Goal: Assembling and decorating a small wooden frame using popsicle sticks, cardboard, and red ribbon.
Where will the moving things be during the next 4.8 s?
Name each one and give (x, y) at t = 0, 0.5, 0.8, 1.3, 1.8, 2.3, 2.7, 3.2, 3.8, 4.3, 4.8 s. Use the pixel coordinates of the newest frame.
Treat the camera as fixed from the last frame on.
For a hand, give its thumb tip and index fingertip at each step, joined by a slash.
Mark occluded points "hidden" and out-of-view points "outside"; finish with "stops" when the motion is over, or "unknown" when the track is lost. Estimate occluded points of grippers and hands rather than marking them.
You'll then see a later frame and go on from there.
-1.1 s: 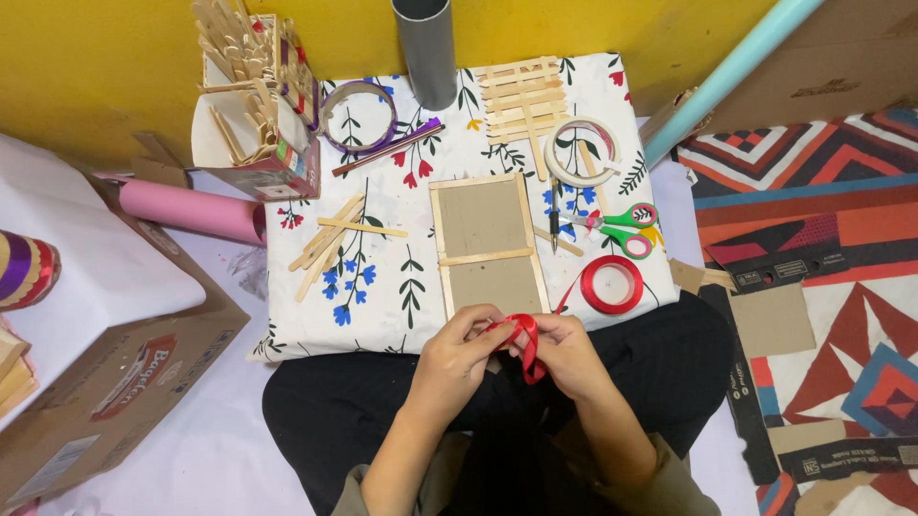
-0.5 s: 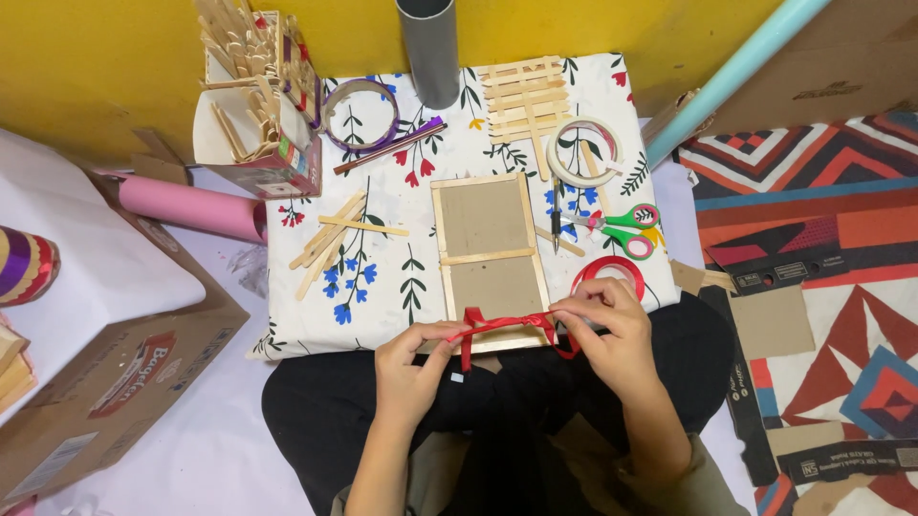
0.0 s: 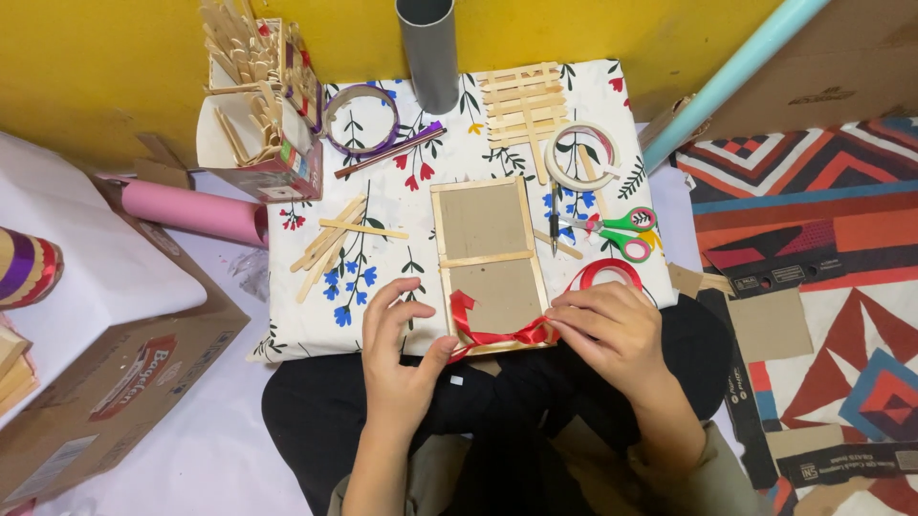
red ribbon piece: (514, 337) (528, 342) (520, 333) (502, 326) (508, 329) (501, 332) (501, 331) (499, 330) (488, 322) (503, 332) (508, 334)
left hand: (461, 337)/(433, 317) (532, 358)/(536, 334) (516, 343)/(522, 326) (493, 334)/(492, 319) (516, 355)/(501, 317) (486, 332)/(483, 325) (514, 348)/(502, 316) (506, 328)/(503, 318) (490, 323)/(485, 311) (510, 332)/(507, 321) (514, 346)/(511, 329)
right hand: (553, 321)/(552, 315) (540, 328)/(539, 332) (527, 339)/(521, 318) (541, 324)/(545, 324) (523, 317)/(519, 313) (512, 336)/(512, 320) (510, 339)/(517, 315) (512, 337)/(524, 326) (518, 342)/(526, 326) (523, 329)/(521, 321) (534, 331)/(533, 314)

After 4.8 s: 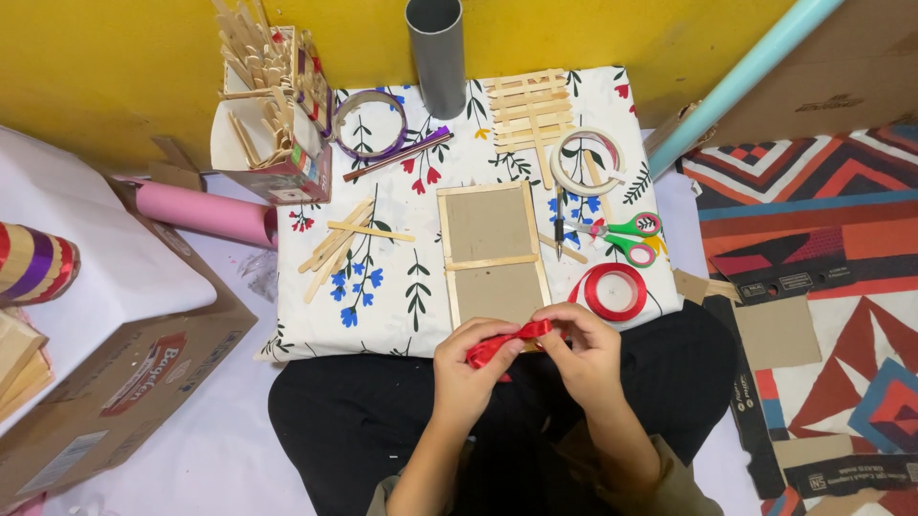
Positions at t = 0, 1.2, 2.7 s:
red ribbon piece: (514, 337) (496, 348) (485, 300)
left hand: (520, 349)/(516, 332) (514, 352)/(492, 301) (484, 321)/(483, 283)
right hand: (540, 334)/(539, 317) (505, 355)/(500, 331) (515, 320)/(508, 306)

